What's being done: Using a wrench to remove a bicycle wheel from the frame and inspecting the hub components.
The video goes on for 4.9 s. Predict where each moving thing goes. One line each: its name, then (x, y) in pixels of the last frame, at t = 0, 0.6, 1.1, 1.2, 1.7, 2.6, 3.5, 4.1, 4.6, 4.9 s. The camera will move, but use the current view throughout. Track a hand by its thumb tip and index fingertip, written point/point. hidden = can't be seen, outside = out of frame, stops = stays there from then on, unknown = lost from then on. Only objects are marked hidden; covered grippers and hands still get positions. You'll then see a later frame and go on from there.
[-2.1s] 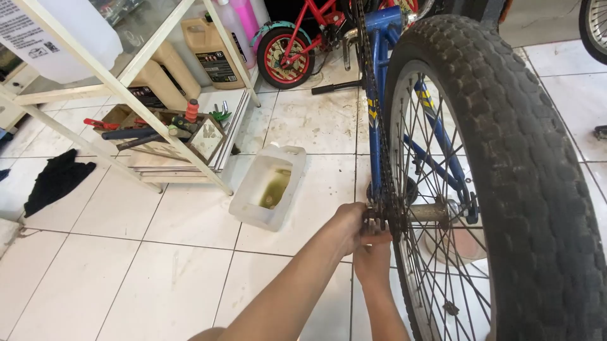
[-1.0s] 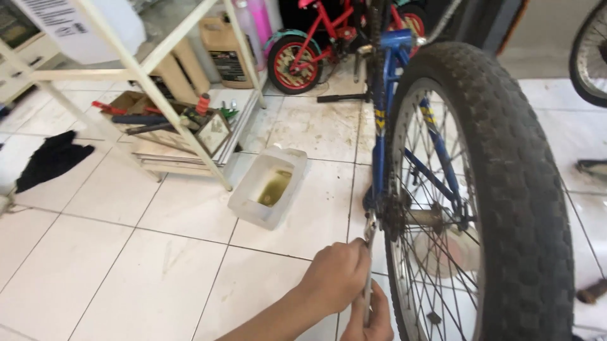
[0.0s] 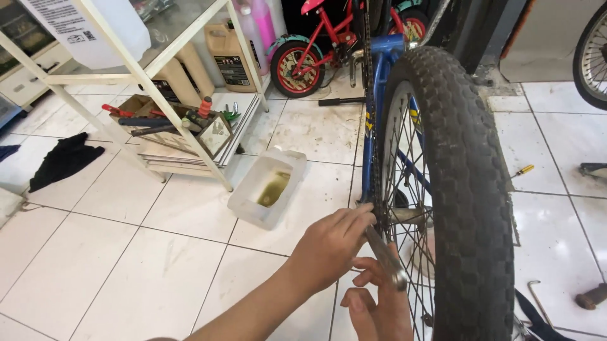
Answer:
silver adjustable wrench: (383, 254) (352, 167) (340, 172) (342, 177) (346, 193) (351, 228) (350, 244) (353, 247) (351, 247) (378, 221)
left hand: (356, 235)/(371, 222) (358, 194)/(357, 196) (351, 177)/(351, 189) (352, 179)/(353, 188) (354, 184)/(356, 201) (353, 203)/(352, 240) (356, 228)/(355, 226) (363, 225)/(356, 245) (352, 252)/(360, 201) (354, 230)/(354, 223)
right hand: (356, 291)/(388, 247) (351, 279)/(355, 259) (335, 258)/(333, 249) (335, 249)/(335, 242) (332, 233)/(340, 224) (344, 241)/(341, 242) (341, 262)/(349, 254) (339, 272)/(368, 246) (331, 268)/(356, 235) (342, 244)/(381, 201)

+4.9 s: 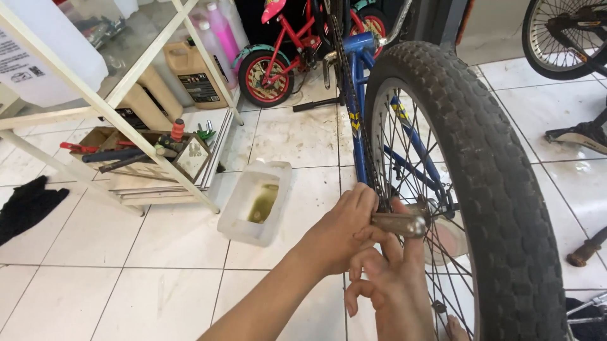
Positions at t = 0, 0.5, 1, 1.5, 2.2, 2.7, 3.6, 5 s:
silver adjustable wrench: (394, 224) (365, 159) (346, 173) (349, 186) (358, 210) (355, 211) (362, 242) (365, 243)
left hand: (367, 236)/(366, 229) (375, 171)/(373, 184) (355, 169)/(359, 168) (355, 179)/(366, 188) (359, 196)/(373, 208) (358, 192)/(370, 224) (372, 255)/(362, 238) (389, 265)/(386, 245)
right hand: (366, 257)/(394, 202) (358, 279)/(356, 262) (349, 280)/(338, 273) (355, 274)/(345, 269) (341, 231)/(346, 220) (350, 225)/(347, 227) (364, 267)/(363, 259) (363, 263)/(375, 231)

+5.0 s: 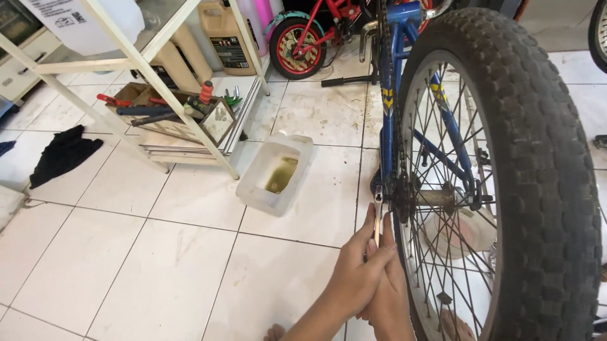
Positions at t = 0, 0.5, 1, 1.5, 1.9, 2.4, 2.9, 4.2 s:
silver adjustable wrench: (377, 227) (376, 226) (373, 228) (383, 257) (385, 248) (384, 240) (383, 139) (373, 205)
left hand: (399, 252)/(399, 232) (390, 256)/(399, 236) (377, 246)/(395, 227) (363, 236)/(388, 216) (372, 247)/(381, 207) (387, 223)/(393, 198) (389, 154)/(382, 108) (362, 196)/(373, 203)
right hand: (373, 246)/(389, 217) (372, 247)/(384, 218) (361, 252)/(385, 220) (393, 260)/(381, 233) (356, 290)/(380, 247) (355, 280)/(387, 226) (354, 270)/(364, 239) (360, 253)/(362, 243)

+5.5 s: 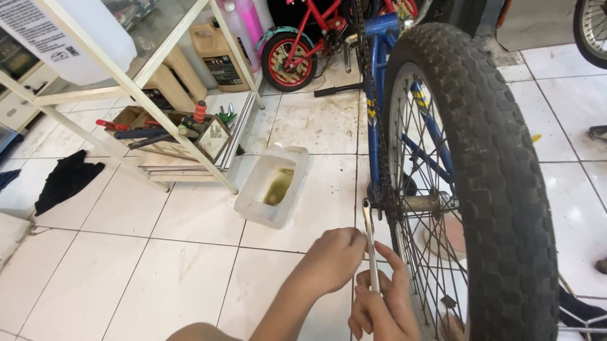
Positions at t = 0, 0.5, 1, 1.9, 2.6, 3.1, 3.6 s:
silver adjustable wrench: (371, 248) (373, 246) (338, 163) (350, 215) (358, 258) (341, 297) (372, 267)
left hand: (361, 234)/(365, 252) (358, 250)/(373, 229) (354, 174)/(355, 181) (351, 210)/(361, 206) (362, 250)/(368, 258) (346, 291)/(347, 313) unknown
right hand: (361, 291)/(373, 246) (379, 279)/(378, 231) (356, 265)/(351, 249) (367, 265)/(359, 271) (364, 284)/(387, 242) (353, 298)/(338, 271) (355, 268)/(350, 272)

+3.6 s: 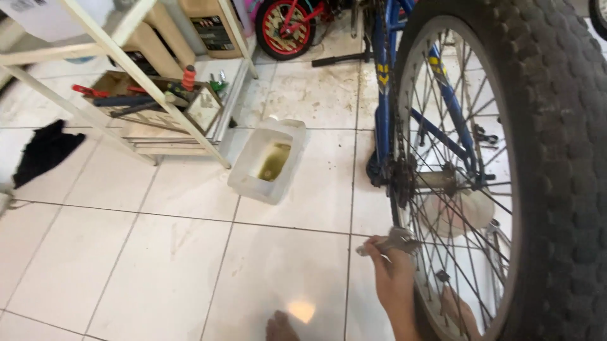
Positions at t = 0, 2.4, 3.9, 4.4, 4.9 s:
silver adjustable wrench: (387, 244) (373, 256) (364, 248) (376, 245) (379, 253)
right hand: (369, 246)/(363, 250) (377, 242)/(370, 262) (378, 214)/(361, 240) (386, 212)/(370, 237) (391, 228)/(371, 249)

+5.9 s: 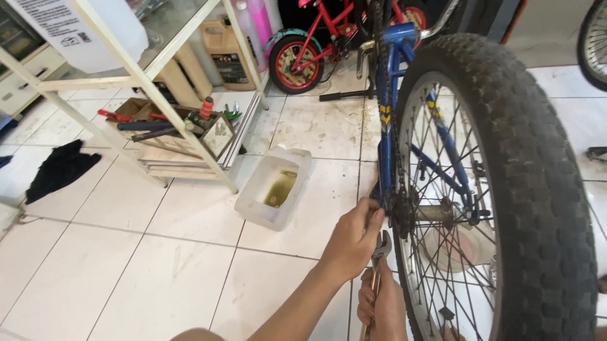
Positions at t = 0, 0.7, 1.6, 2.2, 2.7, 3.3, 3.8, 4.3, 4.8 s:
left hand: (382, 209)/(383, 219) (384, 197)/(370, 230) (387, 197)/(380, 214) (387, 195)/(374, 220) (389, 207)/(383, 212) (384, 200)/(381, 221) (384, 204)/(384, 210) (383, 217)/(384, 208) (377, 197)/(377, 213)

